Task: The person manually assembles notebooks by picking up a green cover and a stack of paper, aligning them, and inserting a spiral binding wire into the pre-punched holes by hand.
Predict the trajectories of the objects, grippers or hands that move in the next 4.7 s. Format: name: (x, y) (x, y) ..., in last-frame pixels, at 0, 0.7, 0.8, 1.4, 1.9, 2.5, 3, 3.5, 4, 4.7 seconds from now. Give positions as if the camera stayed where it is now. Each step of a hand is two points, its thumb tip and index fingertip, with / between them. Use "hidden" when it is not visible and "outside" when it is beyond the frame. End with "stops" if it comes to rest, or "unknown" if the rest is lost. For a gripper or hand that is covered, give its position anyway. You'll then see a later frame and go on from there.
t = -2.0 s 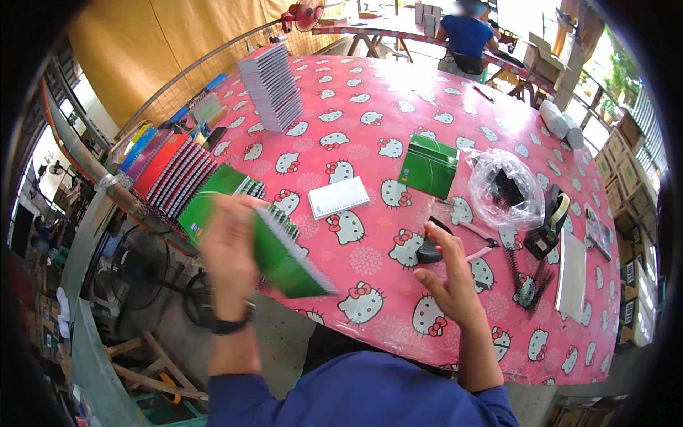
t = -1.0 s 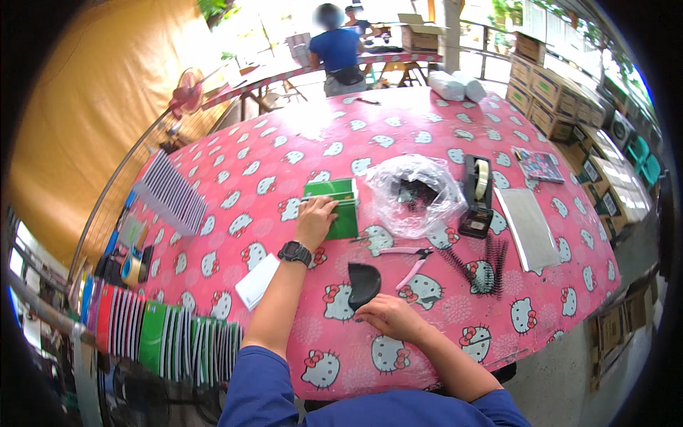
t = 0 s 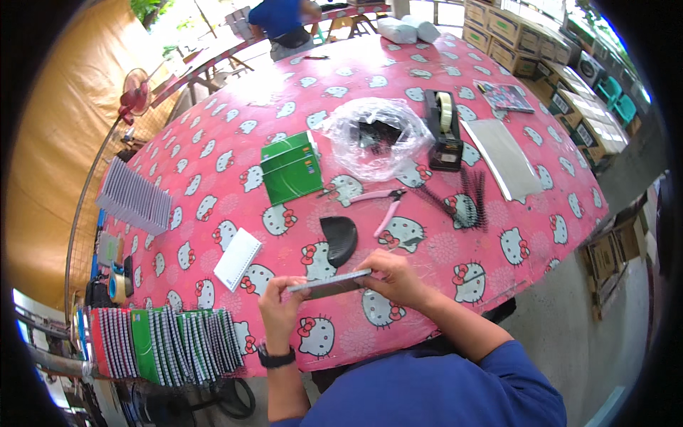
green notebook: (330, 285) (341, 281) (337, 285) (334, 285) (334, 288) (336, 287) (347, 292) (344, 287) (349, 283) (354, 283)
black curved rubber pad: (339, 239) (339, 239) (339, 239) (339, 239) (339, 239) (335, 242) (382, 295) (368, 278) (366, 257) (356, 245)
black spiral binding coil: (432, 199) (434, 183) (418, 200) (380, 275) (380, 285) (400, 297) (411, 306) (383, 304) (378, 289) (358, 279)
left hand: (305, 290)/(295, 279) (352, 281)/(354, 274) (352, 282)/(351, 274) (355, 283)/(353, 276) (369, 287)/(363, 276) (370, 290)/(368, 282) (355, 296)/(344, 290) (350, 294)/(339, 275) (347, 288)/(325, 273) (347, 283)/(325, 269)
right hand: (360, 284)/(357, 270) (430, 190)/(432, 182) (416, 203)/(411, 195) (380, 267)/(372, 265) (377, 274)/(364, 257) (349, 261)/(321, 235) (391, 308)/(371, 290) (374, 294)/(363, 276) (364, 269)/(363, 252) (351, 263)/(349, 237)

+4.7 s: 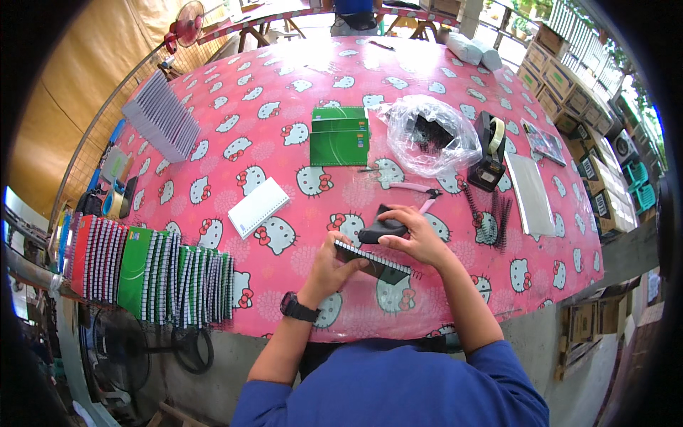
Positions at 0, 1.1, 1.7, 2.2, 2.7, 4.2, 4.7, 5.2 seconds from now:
green notebook: (372, 264) (347, 268) (348, 281) (340, 280) (132, 267) stops
green notebook: hidden hidden hidden hidden hidden (352, 233) (337, 257) (282, 238)
green notebook: hidden hidden hidden hidden hidden hidden (336, 251) (321, 251)
black spiral binding coil: (379, 260) (346, 262) (346, 263) (347, 266) (152, 276) hidden hidden hidden
left hand: (366, 262)/(347, 242) (347, 267)/(334, 253) (341, 271)/(327, 266) (345, 269)/(338, 263) (115, 307)/(100, 306) (347, 231)/(343, 224) (316, 256)/(322, 241) (301, 236)/(301, 227)
right hand: (379, 242)/(382, 217) (352, 269)/(349, 258) (347, 273)/(349, 258) (346, 278)/(347, 257) (398, 246)/(398, 227) (387, 255)/(393, 229) (363, 262)/(361, 246) (467, 201)/(472, 198)

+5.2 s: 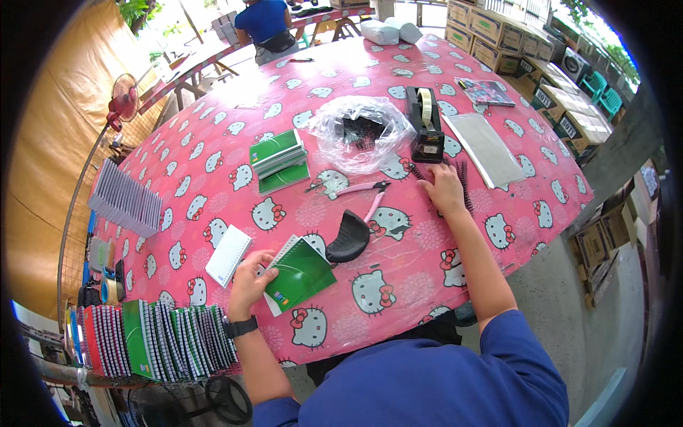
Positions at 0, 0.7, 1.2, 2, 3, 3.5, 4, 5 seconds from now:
green notebook: (259, 275) (342, 295) (344, 299) (341, 298) (320, 312) (357, 312) (344, 313) (330, 307)
black curved rubber pad: (349, 237) (349, 237) (349, 237) (349, 237) (346, 241) (376, 301) (373, 290) (350, 307)
black spiral binding coil: (422, 176) (370, 254) (380, 279) (373, 286) (396, 303) (392, 318) (376, 321) (376, 314)
left hand: (276, 268)/(273, 260) (328, 304)/(333, 286) (342, 304)/(337, 293) (345, 302)/(338, 293) (372, 305)/(362, 298) (358, 317)/(351, 310) (344, 313)/(329, 287) (343, 312)/(323, 302)
right hand: (424, 181)/(428, 177) (370, 257)/(362, 235) (381, 289)/(372, 279) (385, 289)/(373, 282) (350, 265)/(346, 225) (392, 302)/(373, 293) (381, 310)/(370, 296) (355, 316)/(340, 295)

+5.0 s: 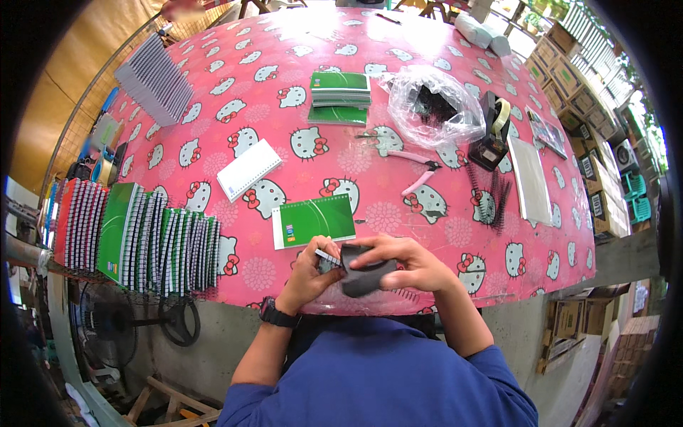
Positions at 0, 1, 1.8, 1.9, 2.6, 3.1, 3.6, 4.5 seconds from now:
green notebook: (334, 263) (367, 241) (316, 240) (197, 231) (117, 227) stops
green notebook: (314, 221) (314, 221) (314, 221) (314, 221) (314, 221) (314, 221) (309, 234) (347, 223)
black curved rubber pad: (366, 271) (392, 230) (392, 230) (392, 230) (392, 230) (398, 235) (397, 236) (442, 229)
black spiral binding coil: (393, 288) (385, 239) (312, 230) (179, 213) hidden hidden hidden hidden
left hand: (348, 272)/(334, 255) (368, 244)/(358, 230) (257, 246)/(249, 229) (126, 265)/(114, 244) (132, 172)/(130, 174) (260, 218)/(259, 179) (303, 237)/(298, 209) (325, 229)/(337, 218)
right hand: (370, 282)/(358, 254) (373, 245)/(377, 227) (367, 235)/(372, 192) (396, 212)/(404, 177) (460, 213)/(429, 200) (411, 224)/(407, 207) (390, 235)/(394, 211) (380, 240)/(379, 223)

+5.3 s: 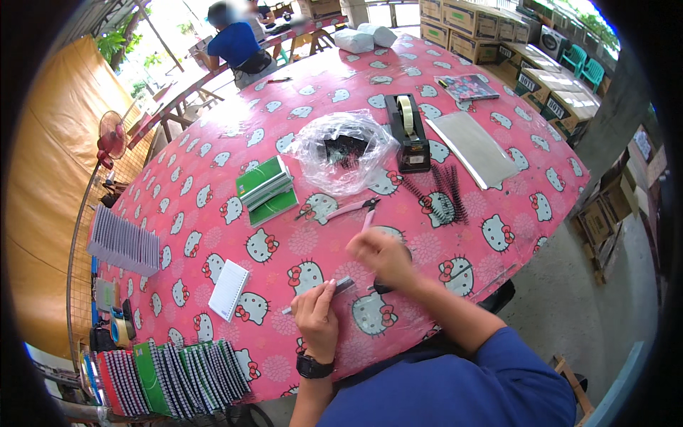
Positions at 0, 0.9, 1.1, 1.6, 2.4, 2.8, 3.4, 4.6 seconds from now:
black curved rubber pad: (388, 280) (388, 280) (388, 280) (388, 280) (388, 280) (388, 280) (391, 266) (360, 289)
black spiral binding coil: (368, 243) (371, 258) (371, 271) (378, 281) (372, 294) (366, 292) (404, 301) (369, 299)
left hand: (328, 297)/(333, 282) (344, 287)/(342, 279) (344, 287)/(344, 280) (345, 303)/(349, 296) (344, 311)/(349, 303) (346, 303)/(346, 296) (363, 296)/(357, 291) (344, 295)/(301, 268)
right hand: (357, 245)/(357, 243) (383, 257)/(367, 246) (383, 272)/(374, 264) (385, 286)/(371, 276) (381, 296)/(369, 291) (378, 296)/(360, 286) (400, 291)/(384, 256) (373, 286)/(356, 284)

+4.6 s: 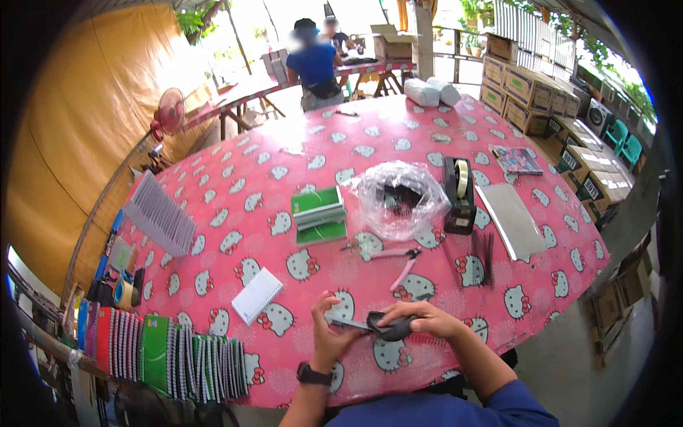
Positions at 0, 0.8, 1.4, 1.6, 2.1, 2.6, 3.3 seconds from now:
green notebook: (352, 325) (376, 325) (365, 320) (363, 321) (376, 322) (363, 323) (341, 328)
black curved rubber pad: (391, 326) (375, 304) (379, 317) (375, 318) (407, 274) stops
black spiral binding coil: (393, 337) (402, 332) (416, 327) (416, 327) (386, 311) (376, 315) (347, 322)
left hand: (369, 329)/(337, 296) (371, 334)/(348, 317) (366, 328)/(349, 313) (366, 330)/(349, 315) (365, 316)/(355, 310) (358, 325)/(350, 317) (326, 343)/(315, 343)
right hand: (402, 326)/(385, 321) (379, 307)/(376, 299) (388, 321)/(377, 309) (378, 322)/(373, 307) (370, 323)/(370, 299) (360, 329)/(363, 312) (337, 351)/(329, 329)

